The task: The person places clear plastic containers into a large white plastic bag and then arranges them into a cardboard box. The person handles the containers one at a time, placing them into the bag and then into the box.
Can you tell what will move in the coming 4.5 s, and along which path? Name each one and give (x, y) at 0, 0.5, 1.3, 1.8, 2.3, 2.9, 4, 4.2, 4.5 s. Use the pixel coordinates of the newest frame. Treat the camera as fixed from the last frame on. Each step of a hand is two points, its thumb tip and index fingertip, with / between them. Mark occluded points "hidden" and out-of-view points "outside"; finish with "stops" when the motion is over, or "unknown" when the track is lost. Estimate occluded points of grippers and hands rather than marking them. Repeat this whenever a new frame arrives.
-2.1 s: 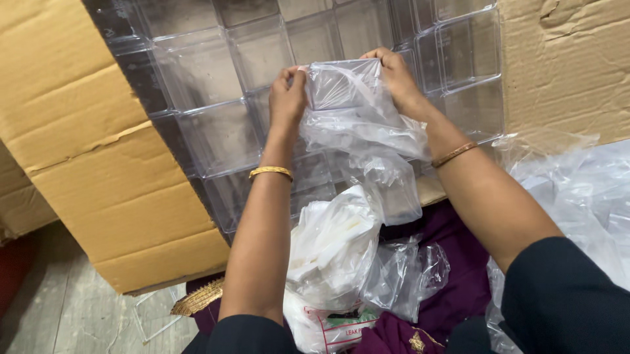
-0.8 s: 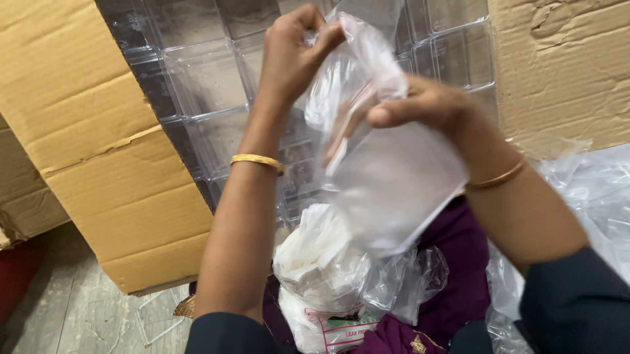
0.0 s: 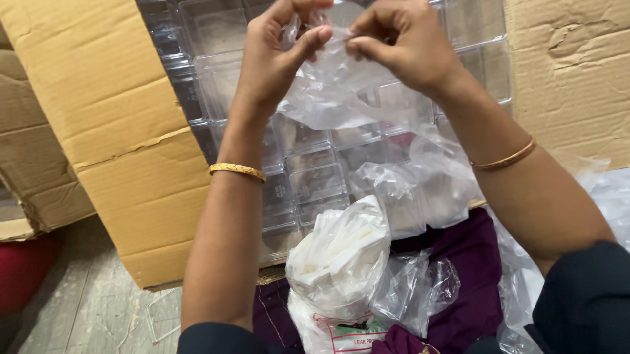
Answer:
clear plastic container: hidden hidden outside (346, 3) (313, 84) (353, 72) (412, 139) stops
thin clear plastic bag: (330, 79) (345, 104) (335, 38) (350, 16) (320, 93) (365, 84) (415, 121) (416, 116) (416, 116)
thin clear plastic bag: hidden hidden (317, 100) (322, 94) (309, 142) (330, 137) (327, 124) (326, 128) (340, 108)
left hand: (331, 28)/(326, 16) (320, 74)/(322, 94) outside outside (269, 56)/(273, 60) (297, 42)/(304, 58) (310, 46)/(329, 47) (310, 38)/(332, 35) (304, 66)/(297, 34)
right hand: (349, 48)/(349, 38) (387, 77)/(387, 84) outside outside (327, 66)/(317, 60) (375, 52)/(351, 55) (405, 106)/(409, 82) (349, 102)/(345, 44) (352, 72)/(353, 69)

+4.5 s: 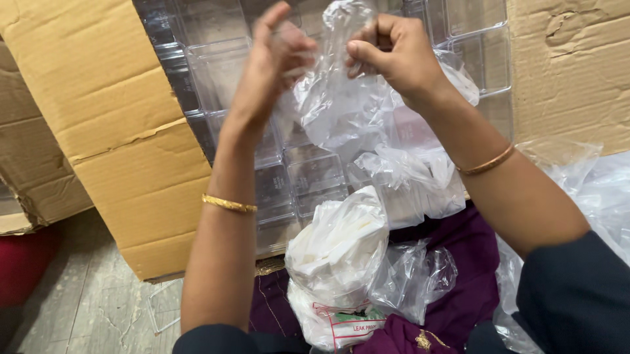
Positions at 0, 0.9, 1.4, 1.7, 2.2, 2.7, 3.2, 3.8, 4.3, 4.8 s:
clear plastic container: (219, 77) (219, 77) (219, 77) (219, 77) (219, 77) (239, 73) (269, 59) (313, 45) (311, 58) (352, 7)
thin clear plastic bag: (340, 88) (327, 119) (327, 100) (326, 100) (302, 94) (250, 76) (275, 71) (310, 56) (318, 70) (363, 35)
left hand: (302, 41)/(295, 8) (321, 82)/(329, 63) (302, 68)/(304, 53) (304, 57)/(307, 47) (246, 63)/(254, 84) (192, 49)/(190, 44) (221, 39)/(226, 29) (268, 29)/(280, 20) (265, 34)/(267, 46) outside
right hand: (352, 50)/(353, 47) (335, 122)/(315, 75) (337, 69)/(335, 54) (337, 50)/(337, 49) (378, 35)/(383, 66) (264, 44)/(241, 31) (304, 36)/(286, 21) (342, 14)/(331, 1) (324, 17)/(311, 15) outside

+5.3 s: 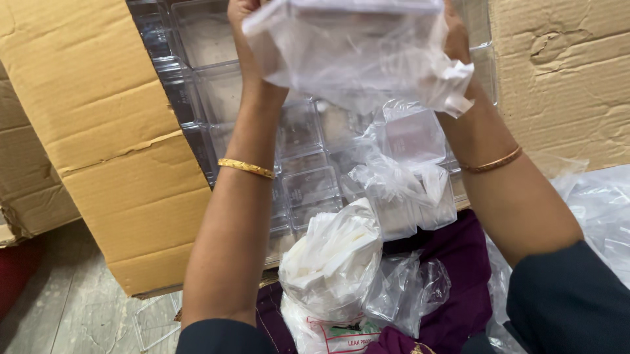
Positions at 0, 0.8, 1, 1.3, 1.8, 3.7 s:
clear plastic container in a thin bag: (389, 204) (389, 204) (389, 204) (389, 204) (389, 204) (436, 152)
clear plastic container: (433, 199) (433, 199) (433, 199) (433, 199) (429, 180) (378, 132)
clear plastic container: (413, 136) (413, 136) (413, 136) (390, 159) (374, 140) (323, 118)
clear plastic container: (359, 39) (292, 100) (291, 169) (332, 198) (325, 173) (302, 143)
thin clear plastic bag: (428, 190) (428, 190) (428, 190) (428, 190) (434, 165) (378, 121)
thin clear plastic bag: (413, 126) (413, 126) (413, 126) (400, 158) (378, 136) (339, 113)
thin clear plastic bag: (356, 54) (290, 84) (291, 152) (330, 181) (322, 148) (299, 124)
left hand: outside/(281, 9) outside/(266, 18) (316, 49)/(311, 43) (405, 121)/(393, 73) (328, 60)/(316, 57) (334, 6)/outside
right hand: outside (392, 185)/(384, 142) (399, 157)/(393, 148) (395, 103)/(392, 94) (420, 133)/(425, 95) (432, 72)/(433, 66)

